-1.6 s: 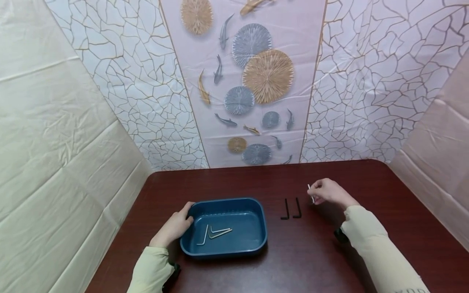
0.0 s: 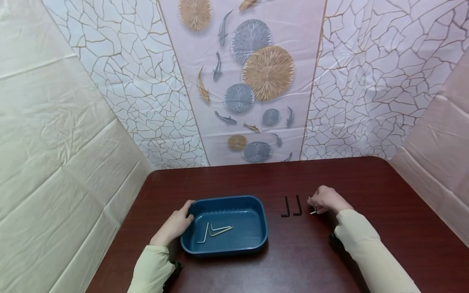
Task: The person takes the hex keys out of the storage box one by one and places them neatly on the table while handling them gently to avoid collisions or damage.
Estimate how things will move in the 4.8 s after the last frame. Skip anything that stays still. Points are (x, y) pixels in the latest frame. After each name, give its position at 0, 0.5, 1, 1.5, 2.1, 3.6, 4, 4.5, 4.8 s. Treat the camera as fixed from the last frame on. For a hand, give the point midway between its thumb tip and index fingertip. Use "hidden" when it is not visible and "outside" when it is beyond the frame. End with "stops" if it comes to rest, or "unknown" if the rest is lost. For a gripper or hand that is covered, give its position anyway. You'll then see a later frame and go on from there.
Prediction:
right hand: (315, 204) (315, 205) (314, 204) (316, 198) (293, 189) (221, 195) (215, 208) (215, 221) (216, 227)

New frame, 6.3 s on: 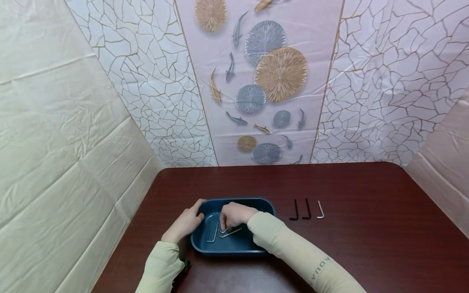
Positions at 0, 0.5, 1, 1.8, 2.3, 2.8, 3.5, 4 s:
silver hex key: (229, 230) (229, 232) (228, 232) (226, 228) (223, 220) (231, 202) (295, 182) (342, 187)
right hand: (230, 228) (234, 224) (229, 224) (230, 223) (228, 219) (234, 201) (297, 180) (341, 184)

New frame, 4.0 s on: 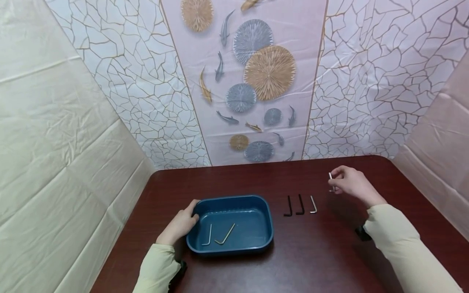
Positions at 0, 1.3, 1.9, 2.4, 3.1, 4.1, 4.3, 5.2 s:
silver hex key: (332, 181) (325, 205) stops
right hand: (332, 178) (326, 200) (325, 199) (327, 196) (292, 178) (237, 209) (235, 218) (229, 226)

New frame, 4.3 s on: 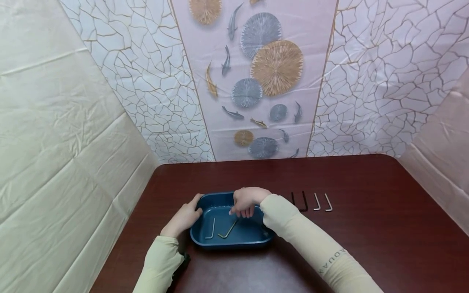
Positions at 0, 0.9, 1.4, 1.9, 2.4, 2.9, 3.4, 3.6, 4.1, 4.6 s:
long gold hex key: (230, 230) (225, 230) (232, 226) (233, 226) (233, 225) (234, 224) (236, 220) (235, 218) (237, 207) (255, 192)
right hand: (239, 213) (232, 221) (232, 219) (232, 219) (232, 221) (232, 223) (235, 220) (236, 217) (231, 204) (252, 187)

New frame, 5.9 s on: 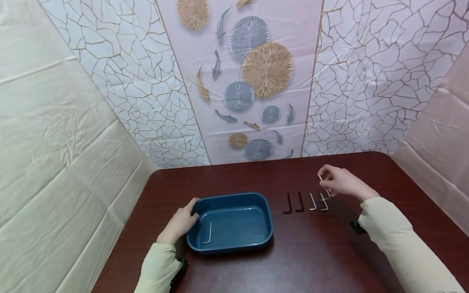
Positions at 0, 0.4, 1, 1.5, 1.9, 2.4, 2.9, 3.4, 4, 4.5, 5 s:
long gold hex key: (325, 188) (337, 196) (339, 202) stops
right hand: (322, 179) (334, 187) (337, 192) (336, 193) (336, 192) (336, 191) (336, 183) (302, 165) (250, 173) (225, 185) (216, 204)

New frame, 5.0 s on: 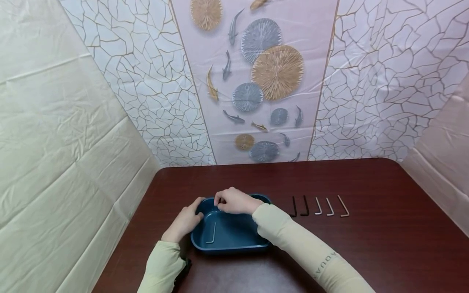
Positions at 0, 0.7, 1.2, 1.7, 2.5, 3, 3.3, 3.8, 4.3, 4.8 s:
thin silver hex key: (214, 234) (214, 234) (214, 234) (215, 235) (225, 230) (226, 231) (225, 228) (224, 218) (236, 204) (276, 190)
right hand: (222, 205) (220, 223) (217, 228) (222, 228) (224, 228) (226, 229) (225, 226) (222, 215) (235, 199) (275, 184)

